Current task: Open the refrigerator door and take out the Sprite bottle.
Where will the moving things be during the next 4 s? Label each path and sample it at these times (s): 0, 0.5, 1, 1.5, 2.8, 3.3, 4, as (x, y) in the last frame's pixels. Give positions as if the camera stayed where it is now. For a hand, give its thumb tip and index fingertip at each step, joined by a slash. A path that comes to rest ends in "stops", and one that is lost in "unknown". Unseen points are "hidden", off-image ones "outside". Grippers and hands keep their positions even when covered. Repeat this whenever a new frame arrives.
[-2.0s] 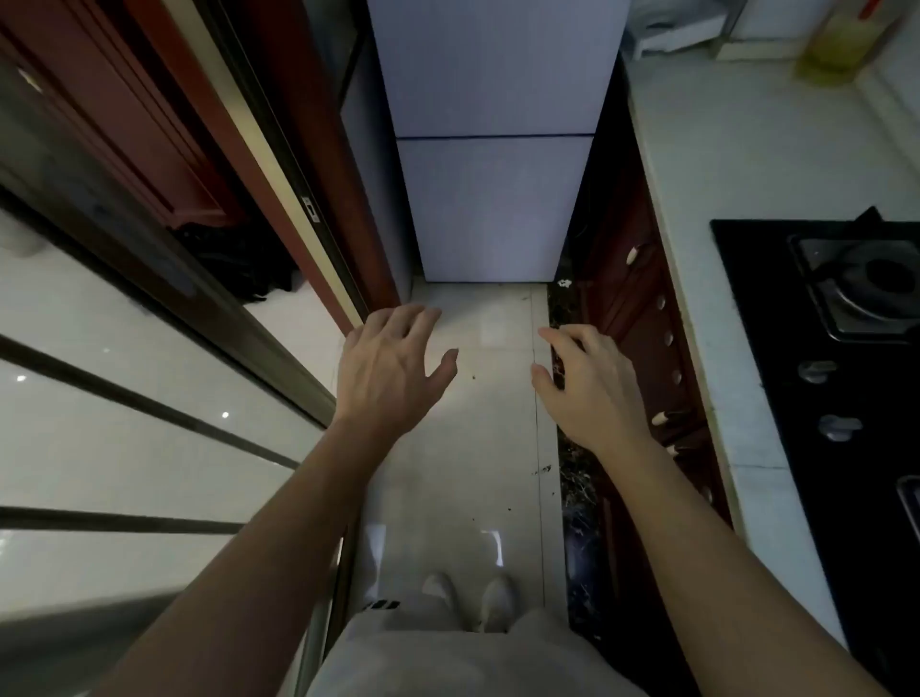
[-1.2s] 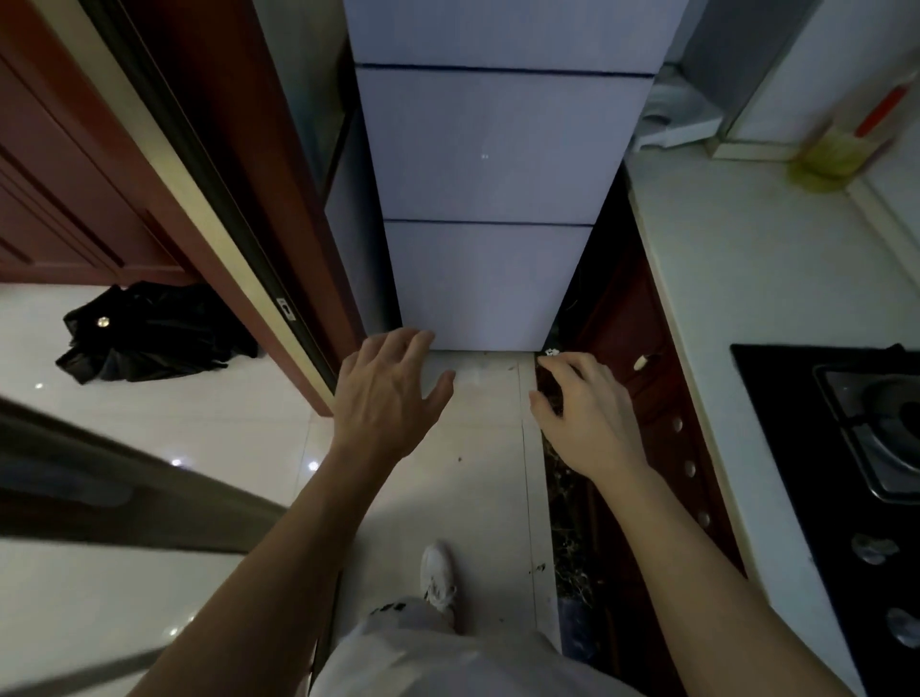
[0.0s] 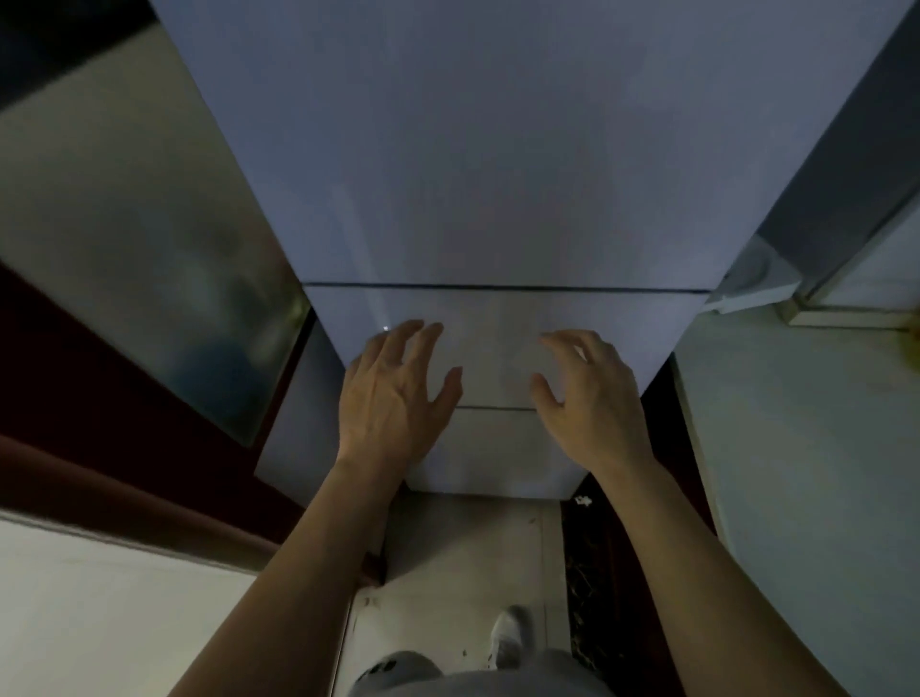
white upper refrigerator door: (517, 144) (517, 144) (517, 144) outside hidden hidden hidden
left hand: (453, 370)/(428, 330) (397, 186)/(363, 136) (239, 32)/outside outside unknown
right hand: (538, 378)/(548, 341) (512, 185)/(518, 133) outside outside unknown

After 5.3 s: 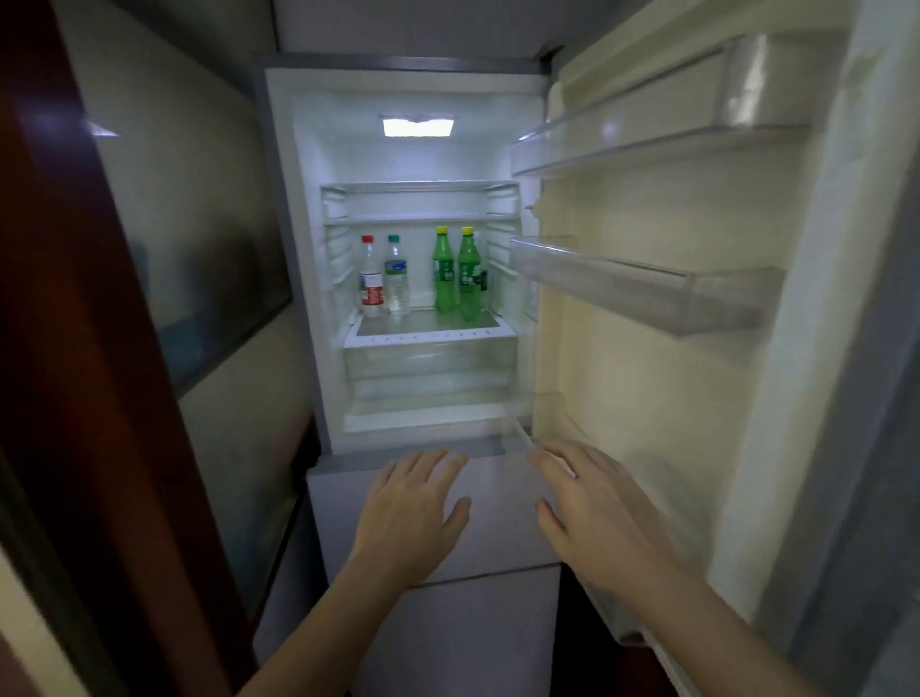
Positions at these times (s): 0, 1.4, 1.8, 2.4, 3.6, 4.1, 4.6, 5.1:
green Sprite bottle with yellow cap: (469, 274) (469, 274) (469, 274) (468, 274) (435, 307) (468, 336) (541, 365) (630, 426)
left hand: (467, 500)/(458, 462) (452, 279)/(446, 264) (478, 258)/(462, 245) (482, 262)/(469, 255) (450, 285)/(431, 275) (491, 311)/(459, 293) (575, 337)/(538, 313) (681, 405)/(644, 356)
right hand: (547, 505)/(536, 463) (466, 313)/(476, 307) (470, 316)/(483, 307) (465, 318)/(473, 310) (435, 369)/(449, 357) (461, 414)/(470, 399) (525, 465)/(547, 455) (591, 547)/(623, 536)

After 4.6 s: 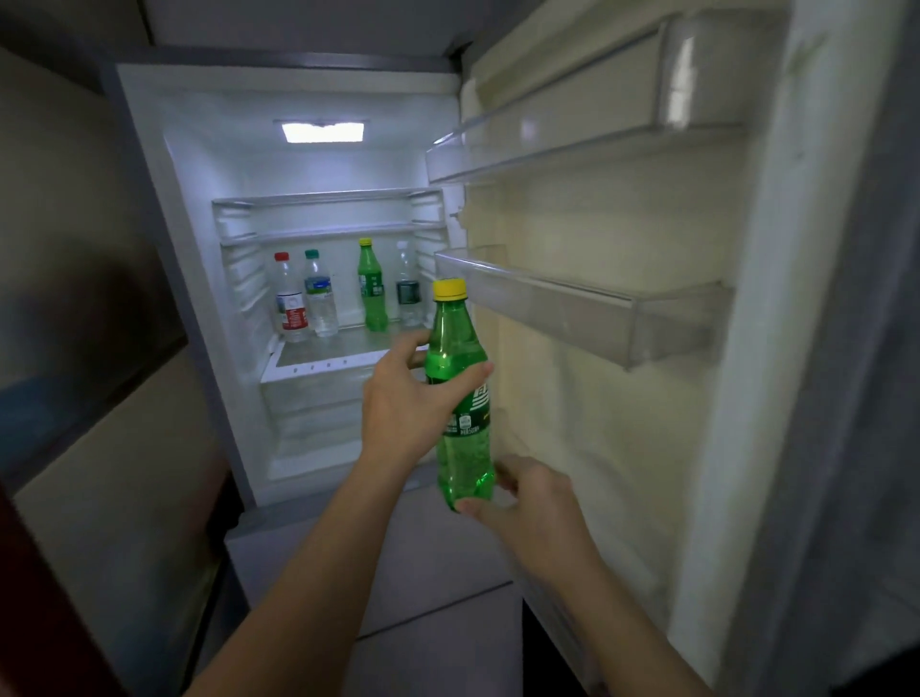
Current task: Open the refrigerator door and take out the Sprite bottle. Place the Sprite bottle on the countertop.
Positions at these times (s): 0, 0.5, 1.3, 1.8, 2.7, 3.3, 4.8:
green Sprite bottle with yellow cap: (460, 398) (566, 462) hidden hidden hidden hidden hidden
left hand: (493, 365)/(452, 337) (612, 445)/(568, 385) unknown
right hand: (457, 508)/(479, 493) (534, 605)/(567, 581) unknown

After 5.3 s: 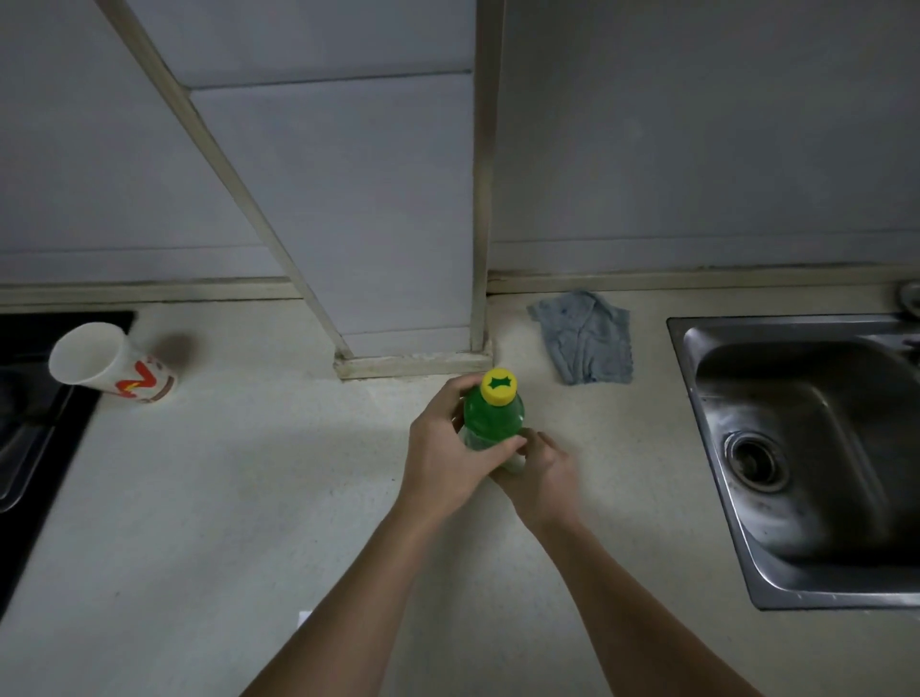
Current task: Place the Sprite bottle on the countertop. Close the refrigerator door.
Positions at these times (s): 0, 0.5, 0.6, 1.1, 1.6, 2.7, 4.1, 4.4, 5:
green Sprite bottle with yellow cap: (493, 418) (488, 437) stops
left hand: (522, 446)/(494, 381) (437, 420)/(430, 348) (425, 388)/(423, 319) (396, 317)/(396, 258) (191, 389)/(183, 330) unknown
right hand: (485, 469)/(506, 443) (548, 410)/(550, 370) (567, 383)/(565, 343) (550, 295)/(549, 250) (329, 355)/(329, 296) outside unknown

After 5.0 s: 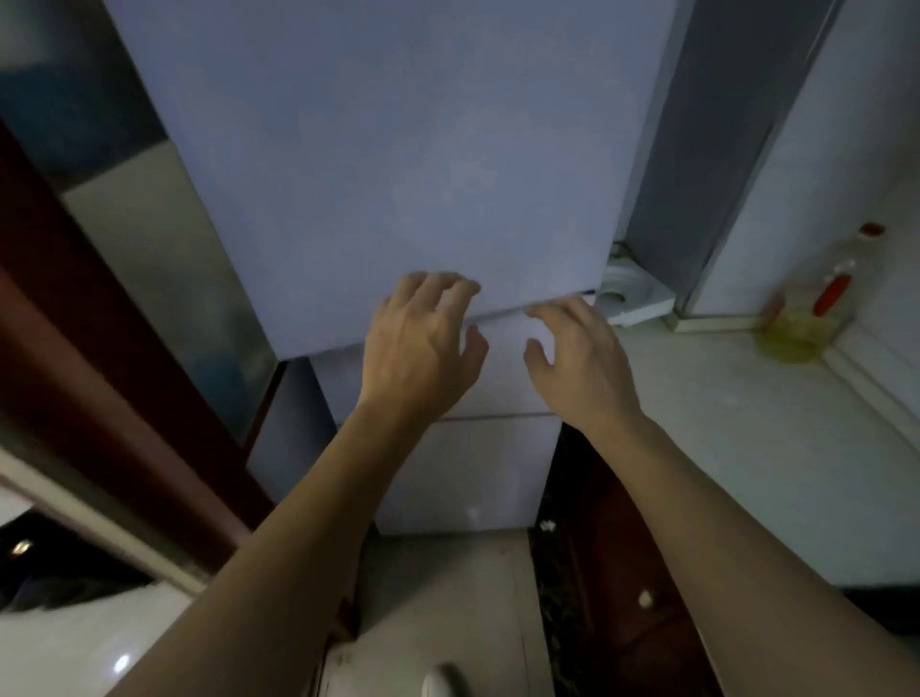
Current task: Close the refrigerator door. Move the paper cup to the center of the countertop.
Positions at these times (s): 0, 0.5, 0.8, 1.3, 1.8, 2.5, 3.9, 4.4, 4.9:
white upper refrigerator door: (417, 158) (370, 53) (376, 62) (404, 57) (433, 49) (428, 127) hidden hidden hidden
left hand: (469, 323)/(464, 288) (403, 147)/(379, 69) (408, 141)/(380, 77) (392, 134)/(362, 69) (394, 141)/(364, 78) (505, 327)/(507, 292) outside unknown
right hand: (535, 343)/(532, 313) (447, 150)/(471, 82) (422, 149)/(438, 80) (426, 135)/(438, 78) (440, 143)/(448, 88) (539, 334)/(548, 309) outside unknown

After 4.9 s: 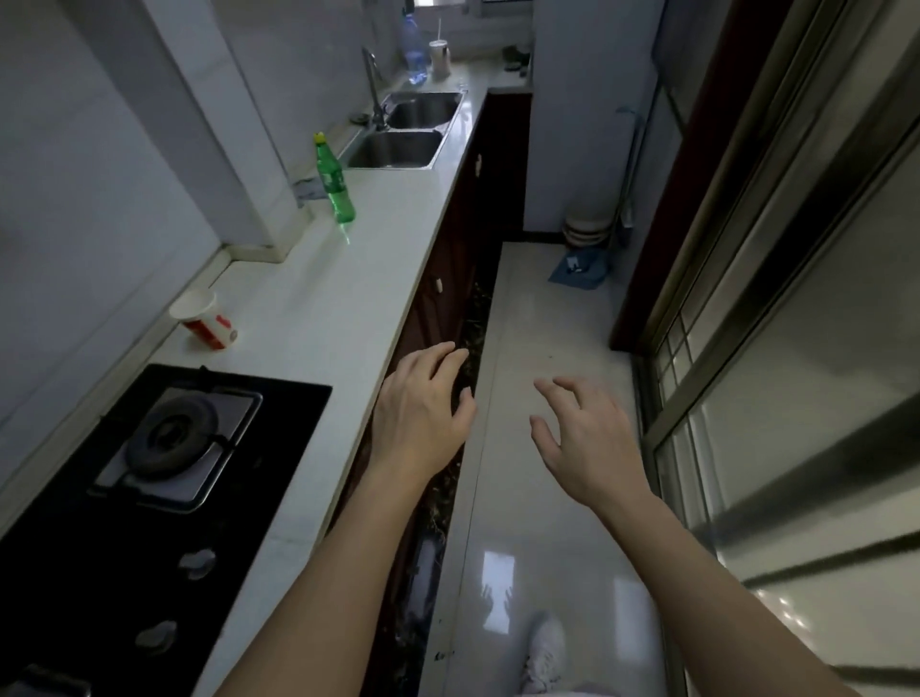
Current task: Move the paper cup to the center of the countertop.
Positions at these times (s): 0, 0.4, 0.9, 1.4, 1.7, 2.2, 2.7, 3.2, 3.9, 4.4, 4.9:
left hand: (462, 391)/(456, 355) (526, 294)/(519, 266) (521, 213)/(516, 193) (496, 152)/(491, 139) (494, 133)/(488, 122) (470, 109)/(459, 102) (408, 144)/(391, 142) (345, 166)/(328, 166) (335, 187)/(315, 190) (272, 259)/(253, 270) (229, 305)/(190, 343)
right hand: (538, 421)/(545, 387) (579, 321)/(583, 298) (565, 229)/(568, 215) (535, 162)/(536, 153) (526, 143)/(524, 134) (497, 119)/(489, 112) (428, 144)/(414, 138) (374, 160)/(358, 155) (360, 191)/(343, 190) (298, 248)/(278, 250) (246, 317)/(224, 318)

